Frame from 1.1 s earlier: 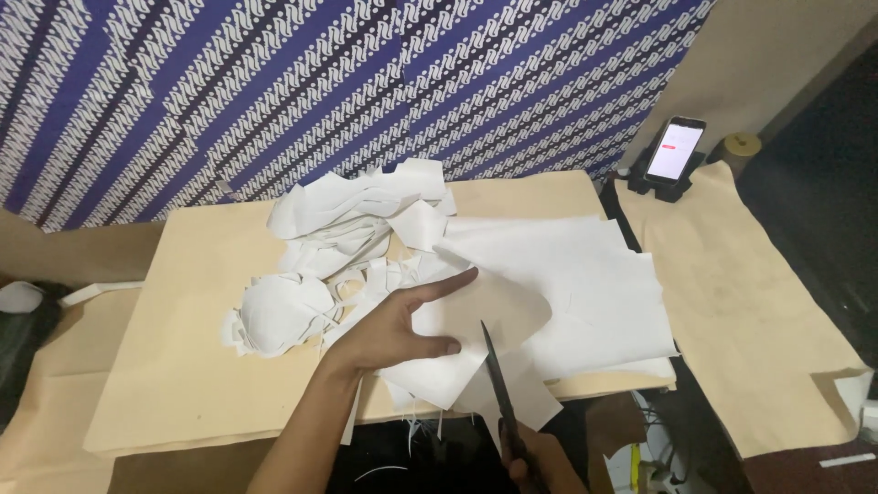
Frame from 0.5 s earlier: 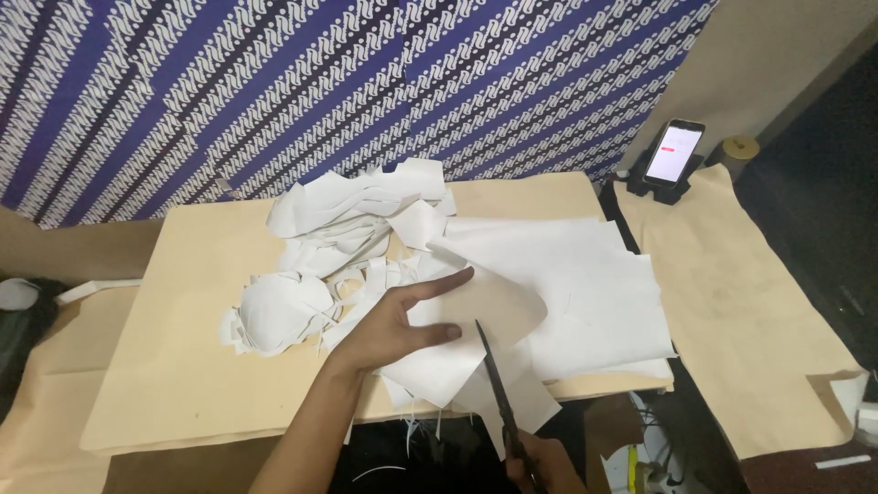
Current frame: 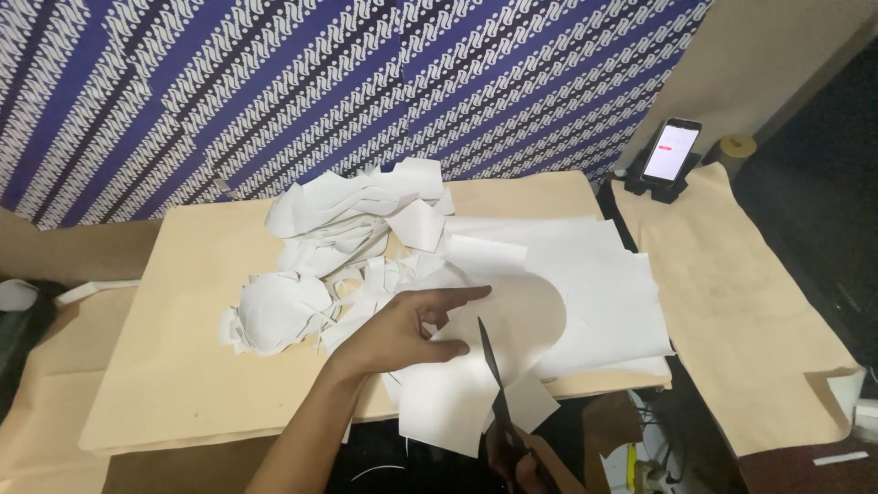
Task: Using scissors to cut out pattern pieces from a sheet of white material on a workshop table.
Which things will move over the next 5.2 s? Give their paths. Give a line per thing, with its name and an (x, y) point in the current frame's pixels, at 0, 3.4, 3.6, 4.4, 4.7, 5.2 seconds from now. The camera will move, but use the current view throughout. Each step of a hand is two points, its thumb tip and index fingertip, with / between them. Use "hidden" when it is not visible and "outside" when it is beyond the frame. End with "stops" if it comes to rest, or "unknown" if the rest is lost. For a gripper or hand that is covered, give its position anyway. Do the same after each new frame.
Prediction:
white pattern piece: (480, 329) (491, 314) (488, 323) (491, 314) (481, 304) (470, 308)
left hand: (462, 347)/(486, 292) (470, 364)/(482, 297) (472, 363)/(497, 293) (480, 356)/(495, 293) (479, 347)/(478, 299) (480, 352)/(458, 295)

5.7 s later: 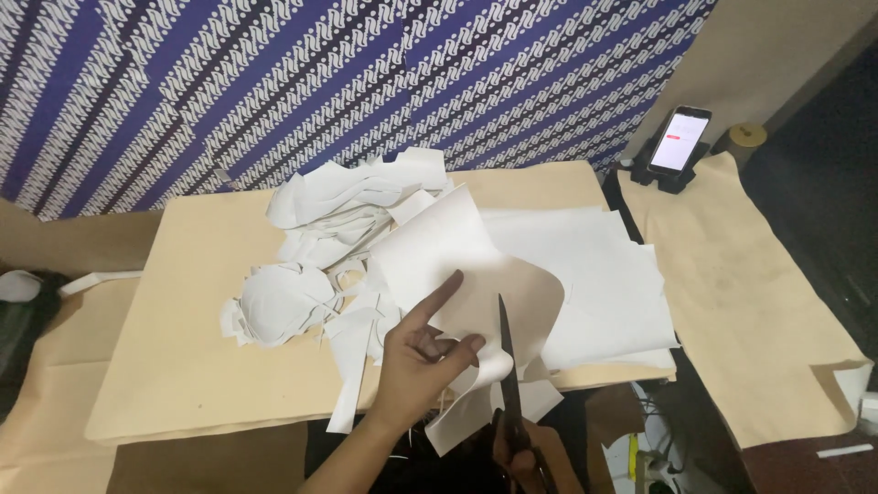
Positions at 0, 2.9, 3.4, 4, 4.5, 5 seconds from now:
black scissors: (510, 386) hidden hidden (495, 398) (507, 383) (510, 383)
white pattern piece: (473, 299) (472, 318) (465, 321) (454, 326) (473, 332) (471, 331)
left hand: (480, 342)/(458, 278) (483, 339)/(472, 298) (484, 342)/(470, 305) (461, 312)/(460, 292) (467, 320)/(469, 269) (468, 314)/(472, 267)

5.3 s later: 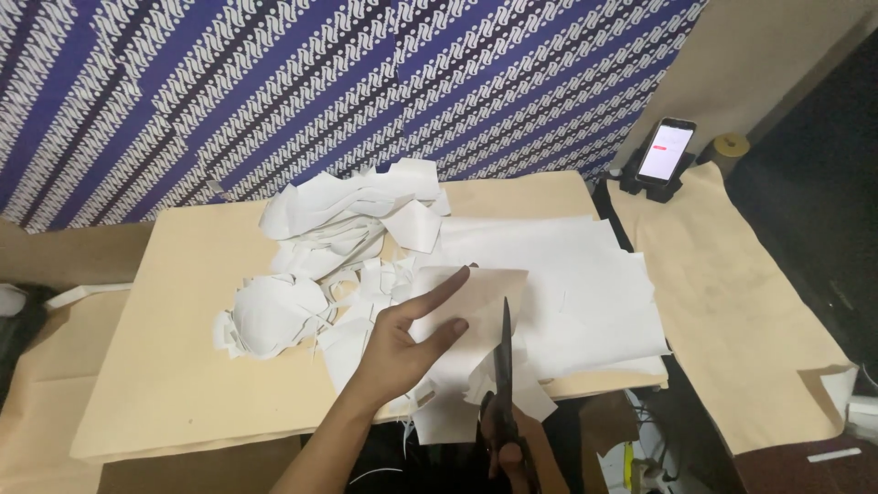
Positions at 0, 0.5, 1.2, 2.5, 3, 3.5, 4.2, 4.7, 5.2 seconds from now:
black scissors: (503, 388) (503, 384) (506, 372) (535, 356) (574, 358) (601, 404) (532, 418) (491, 425) (522, 411)
white pattern piece: (464, 339) (464, 335) (469, 347) (419, 308) (410, 329) (409, 212) (393, 187) stops
rounded white offcut: hidden hidden hidden hidden (485, 332) (485, 332) (453, 328) (433, 390) (407, 310)
left hand: (464, 321)/(465, 273) (465, 320)/(465, 271) (476, 330)/(476, 281) (409, 301)/(405, 298) (441, 345)/(423, 331) (448, 244)/(446, 235) (433, 330)/(440, 313) (420, 371)/(431, 355) (394, 319)/(407, 330)
right hand: (507, 443)/(486, 428) (487, 426)/(491, 432) (493, 399)/(487, 408) (490, 404)/(516, 397) (540, 389)/(545, 397) (567, 425)/(569, 436) (530, 445)/(529, 463) (490, 437)/(476, 454) (518, 441)/(518, 459)

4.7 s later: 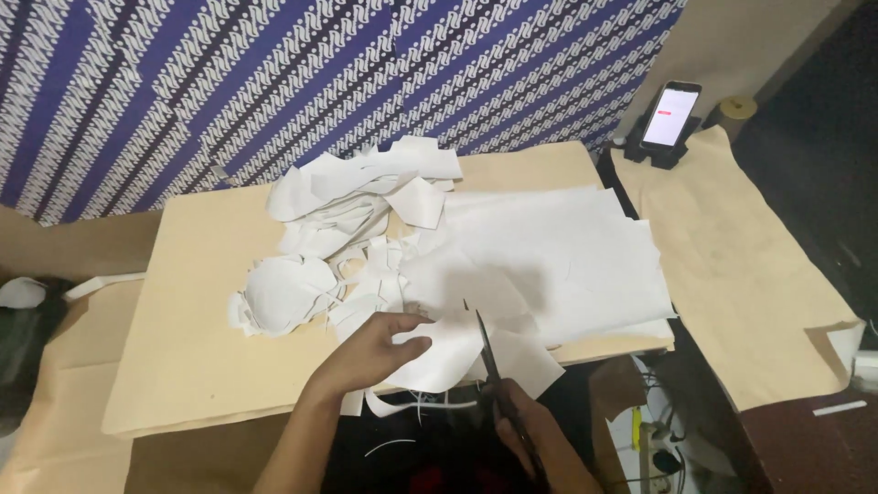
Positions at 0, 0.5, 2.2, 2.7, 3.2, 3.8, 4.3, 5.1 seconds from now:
black scissors: (498, 388) (529, 378) (525, 381) (546, 392) (556, 367) (566, 346) (626, 382) (613, 384)
rounded white offcut: (439, 350) (411, 276) (284, 280) stops
vase-shaped white sheet: (494, 322) (494, 322) (494, 322) (494, 322) (494, 322) (464, 299) (482, 276) (506, 299)
left hand: (427, 337)/(437, 323) (400, 289)/(414, 300) (334, 265)/(352, 265) (493, 369)/(481, 291) (369, 278)/(372, 269) (488, 386)/(486, 439) (503, 332)/(502, 325) (411, 314)/(387, 294)
right hand: (497, 399)/(484, 415) (526, 406)/(526, 423) (536, 396)/(532, 420) (554, 440)/(544, 433) (553, 382)/(548, 397) (531, 353)/(543, 345) (547, 384)/(567, 375) (543, 376)/(567, 371)

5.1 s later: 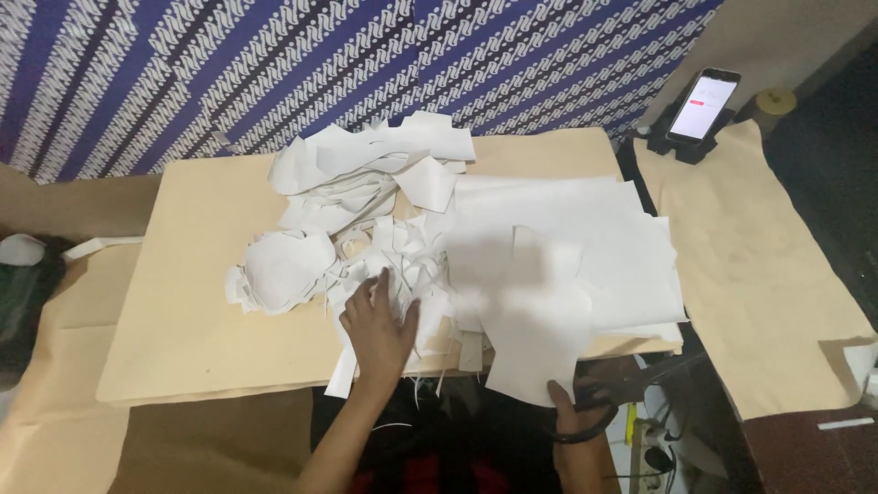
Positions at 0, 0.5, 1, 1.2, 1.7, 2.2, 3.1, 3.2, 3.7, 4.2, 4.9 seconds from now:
black scissors: (624, 391) (587, 367) (570, 353) (523, 368) (521, 374) (514, 386) (507, 377) (506, 374) (508, 370) (508, 372) (513, 376)
vase-shaped white sheet: (538, 318) (487, 305) (458, 272) (436, 252) (442, 275) (444, 271) (449, 277) (448, 275) (450, 275) (453, 283) (461, 312)
left hand: (418, 304)/(394, 281) (476, 322)/(484, 304) (466, 305)/(463, 294) (473, 297)/(428, 342) (444, 315)/(433, 291) (450, 321)/(440, 275) (461, 332)/(439, 287) (460, 332)/(439, 292) (458, 332)/(439, 302) (459, 332)/(448, 284) (465, 365)/(466, 314)
right hand: (551, 378)/(576, 373) (514, 380)/(537, 381) (538, 363)/(530, 357) (504, 396)/(490, 384) (509, 395)/(504, 386) (502, 414)/(496, 411) (489, 438)/(502, 416) (488, 406)/(499, 413) (495, 411)/(500, 423) (495, 415)/(504, 431) (500, 404)/(492, 407)

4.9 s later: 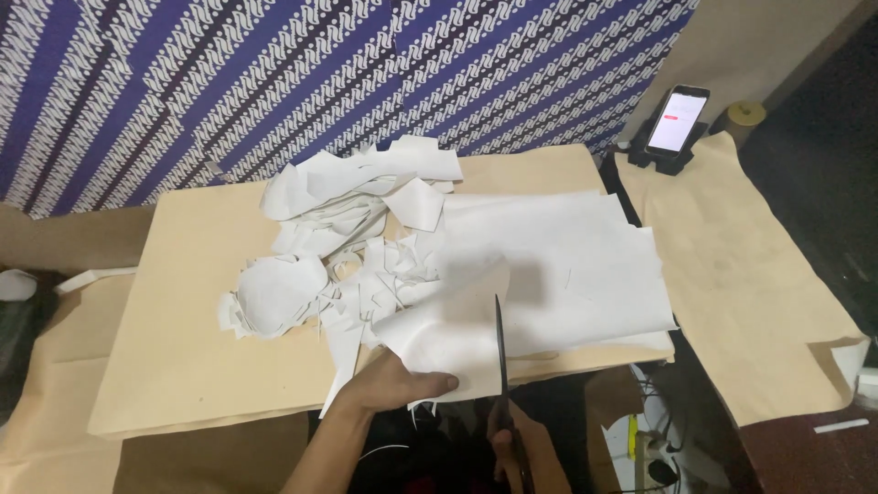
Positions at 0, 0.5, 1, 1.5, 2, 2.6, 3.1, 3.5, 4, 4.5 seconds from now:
left hand: (453, 382)/(453, 331) (430, 342)/(434, 298) (428, 366)/(440, 314) (427, 363)/(443, 317) (429, 365)/(445, 318) (427, 362)/(443, 319) (443, 365)/(447, 308) (447, 368)/(448, 312) (447, 370)/(439, 320) (414, 343)/(434, 315)
right hand: (492, 421)/(485, 424) (497, 434)/(491, 454) unknown

